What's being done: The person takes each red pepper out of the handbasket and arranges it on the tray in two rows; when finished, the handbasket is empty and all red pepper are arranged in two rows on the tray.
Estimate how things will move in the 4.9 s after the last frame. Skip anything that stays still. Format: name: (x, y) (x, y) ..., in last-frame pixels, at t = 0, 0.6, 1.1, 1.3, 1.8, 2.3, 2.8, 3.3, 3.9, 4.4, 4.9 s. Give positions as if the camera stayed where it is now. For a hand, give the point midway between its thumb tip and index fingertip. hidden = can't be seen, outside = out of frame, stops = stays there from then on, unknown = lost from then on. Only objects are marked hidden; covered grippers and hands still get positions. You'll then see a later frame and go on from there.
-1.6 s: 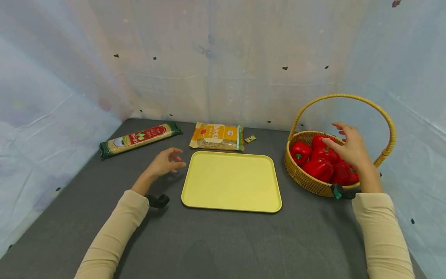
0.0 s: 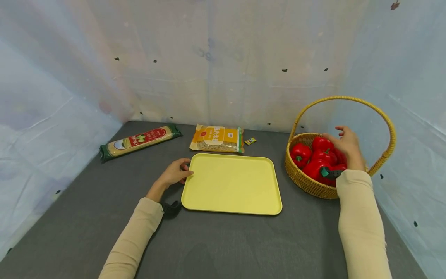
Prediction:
red bell pepper: (321, 144) (321, 143) (321, 144) (322, 144) (319, 142) (320, 139) (319, 137) (323, 134) (307, 132) (266, 132) (233, 140)
right hand: (329, 130) (325, 136) (324, 140) (325, 141) (323, 140) (323, 137) (325, 135) (326, 131) (310, 129) (267, 130) (232, 137)

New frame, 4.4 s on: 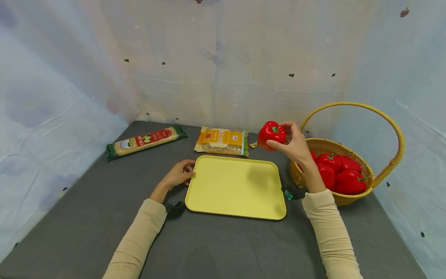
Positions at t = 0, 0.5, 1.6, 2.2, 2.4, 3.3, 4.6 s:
red bell pepper: (272, 136) (238, 142) (211, 156) stops
right hand: (273, 133) (238, 140) (209, 150) (207, 154) (207, 153) (208, 152) (244, 147)

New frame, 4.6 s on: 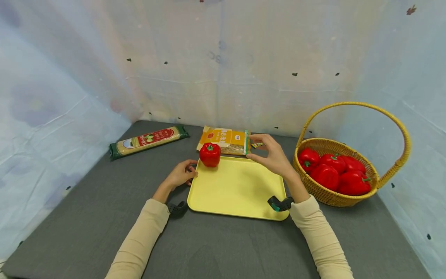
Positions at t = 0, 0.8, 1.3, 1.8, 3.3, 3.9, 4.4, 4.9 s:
red bell pepper: (333, 162) (333, 162) (333, 162) (333, 162) (331, 160) (336, 150) (321, 142) (278, 151)
right hand: (246, 147) (310, 136) (324, 139) (329, 142) (328, 157) (334, 142) (318, 134) (272, 144)

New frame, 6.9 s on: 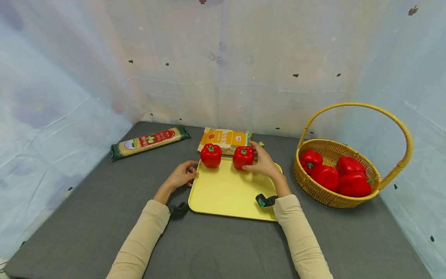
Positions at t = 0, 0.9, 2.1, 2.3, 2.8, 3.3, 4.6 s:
right hand: (243, 154) (248, 150) (308, 141) (314, 141) (314, 145) (313, 147) (317, 156)

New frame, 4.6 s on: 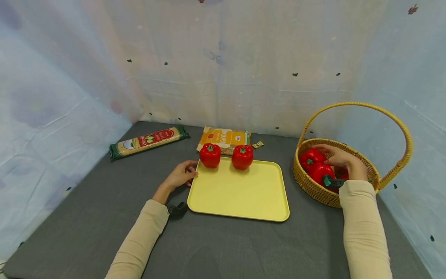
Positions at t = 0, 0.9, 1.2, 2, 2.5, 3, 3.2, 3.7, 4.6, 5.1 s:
red bell pepper: (312, 159) (316, 150) (318, 143) (295, 141) (280, 147) (273, 156) (270, 159) stops
right hand: (317, 156) (321, 149) (325, 143) (301, 143) (285, 147) (275, 155) (273, 156) (272, 157) (276, 157) (281, 151)

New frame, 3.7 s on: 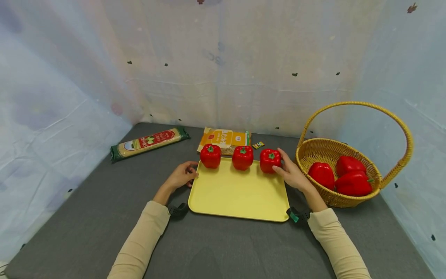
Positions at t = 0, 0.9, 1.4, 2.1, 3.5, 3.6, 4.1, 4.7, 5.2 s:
red bell pepper: (351, 165) (351, 165) (351, 165) (351, 165) (351, 165) (346, 163) (341, 163) (340, 163) (339, 159)
right hand: (272, 158) (276, 157) (281, 151) (316, 137) (347, 148) (346, 149) (342, 152) (341, 160) (345, 153)

